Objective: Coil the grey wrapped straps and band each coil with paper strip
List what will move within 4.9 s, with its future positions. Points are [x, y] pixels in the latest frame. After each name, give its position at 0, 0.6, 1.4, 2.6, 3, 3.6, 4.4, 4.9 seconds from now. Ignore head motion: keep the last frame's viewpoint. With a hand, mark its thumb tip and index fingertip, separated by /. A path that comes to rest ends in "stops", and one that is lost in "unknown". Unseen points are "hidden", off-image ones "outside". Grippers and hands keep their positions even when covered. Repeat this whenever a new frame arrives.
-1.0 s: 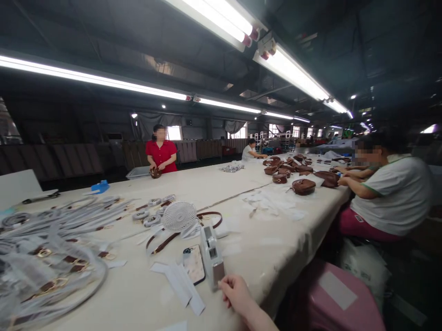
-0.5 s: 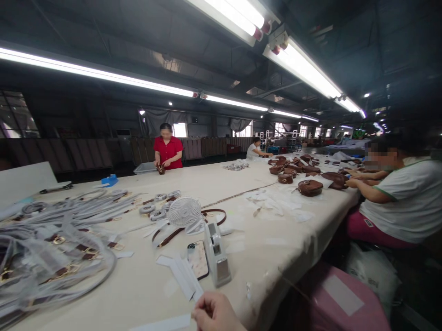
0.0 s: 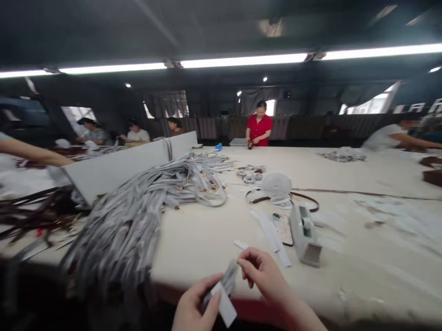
grey wrapped strap coil with paper band: hidden [213, 278] hidden hidden [242, 326] [242, 318] [243, 323] [229, 311]
right hand: [238, 259]/[240, 266] [222, 296]/[231, 306] unknown

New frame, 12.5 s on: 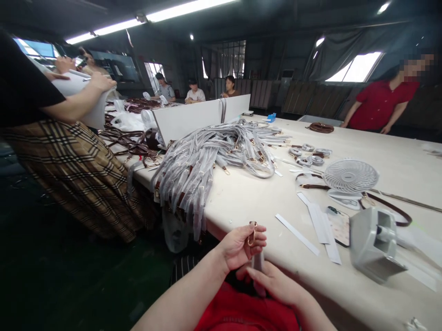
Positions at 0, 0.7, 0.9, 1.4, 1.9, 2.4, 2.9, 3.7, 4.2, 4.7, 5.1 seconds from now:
grey wrapped strap with gold clasps: [257, 257] [271, 247] [258, 252] [252, 239] [250, 221] [259, 195] [229, 221] [234, 213] [255, 224] [247, 246] [241, 266]
left hand: [255, 224]/[262, 231] [260, 245]/[258, 261] [254, 233]/[257, 262] [252, 240]/[247, 240] [243, 198]/[257, 225] [243, 173]/[268, 202] [235, 233]/[237, 220] [221, 190]/[234, 209] [264, 241]/[269, 218] [253, 265]/[248, 256] [244, 243]/[234, 277]
right hand: [249, 272]/[242, 282] [279, 238]/[278, 249] [264, 251]/[259, 232] [271, 241]/[266, 256] [247, 232]/[244, 241] [264, 202]/[260, 210] [260, 251]/[251, 272] [249, 243]/[240, 246] [271, 282]/[253, 280] [274, 282]/[252, 291] [261, 295]/[250, 270]

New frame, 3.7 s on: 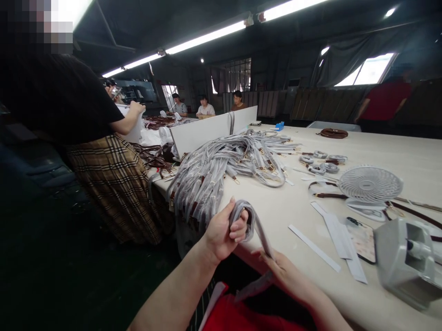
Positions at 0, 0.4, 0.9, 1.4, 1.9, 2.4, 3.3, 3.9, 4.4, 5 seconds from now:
grey wrapped strap with gold clasps: [245, 221] [266, 232] [259, 254] [254, 274] [237, 214] [262, 227] [258, 323] [276, 302] [271, 313] [275, 322]
left hand: [233, 199]/[245, 217] [276, 249]/[280, 227] [266, 275]/[261, 266] [256, 251]/[248, 285] [229, 199]/[239, 207] [272, 249]/[271, 240] [260, 296]/outside [272, 277]/[278, 276] [269, 286]/[276, 293] [272, 306]/[268, 317]
right hand: [261, 252]/[253, 255] [284, 291]/[266, 288] [289, 293]/[266, 302] [276, 306]/[264, 280] [263, 263]/[257, 275] [279, 246]/[272, 260] [267, 323]/[257, 294] [278, 289]/[273, 275] [268, 300]/[268, 290] [285, 295]/[281, 284]

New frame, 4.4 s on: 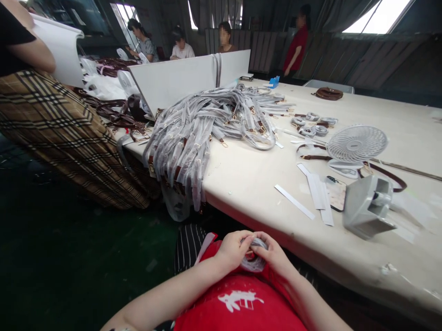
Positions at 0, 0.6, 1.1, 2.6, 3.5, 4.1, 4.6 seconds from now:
grey wrapped strap with gold clasps: [254, 255] [256, 260] [259, 268] [254, 269] [255, 269] [256, 267] [260, 273]
white paper strip: [294, 202] [294, 202] [291, 197] hidden hidden hidden [261, 257]
left hand: [254, 236]/[259, 240] [255, 249]/[250, 257] [257, 253]/[255, 261] [257, 243]/[253, 258] [257, 244]/[253, 259] [260, 246]/[253, 259] [260, 255]/[263, 266]
right hand: [252, 246]/[252, 239] [267, 241]/[263, 233] [296, 203]/[296, 204] [281, 275]/[285, 289] [281, 279]/[281, 290] [269, 266]/[265, 272] [267, 251]/[269, 257]

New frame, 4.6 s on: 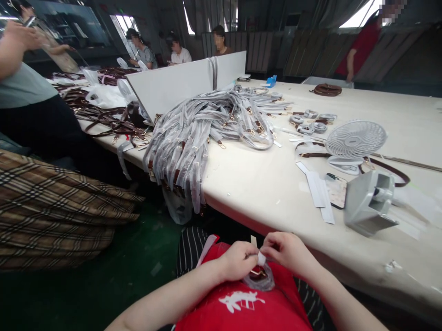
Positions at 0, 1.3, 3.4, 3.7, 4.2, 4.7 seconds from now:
grey wrapped strap with gold clasps: [259, 274] [263, 276] [266, 236] [266, 235] [258, 232] [259, 237]
white paper strip: [260, 257] [264, 249] [265, 241] [267, 243] [259, 237] [252, 226]
left hand: [259, 255]/[262, 267] [263, 258]/[256, 250] [270, 232]/[266, 231] [267, 238]/[265, 232] [258, 232]/[258, 228] [261, 229]/[257, 228]
right hand: [266, 251]/[268, 257] [261, 257]/[265, 260] [348, 230]/[348, 240] [278, 246]/[281, 256] [262, 243]/[271, 257] [264, 259]/[266, 269]

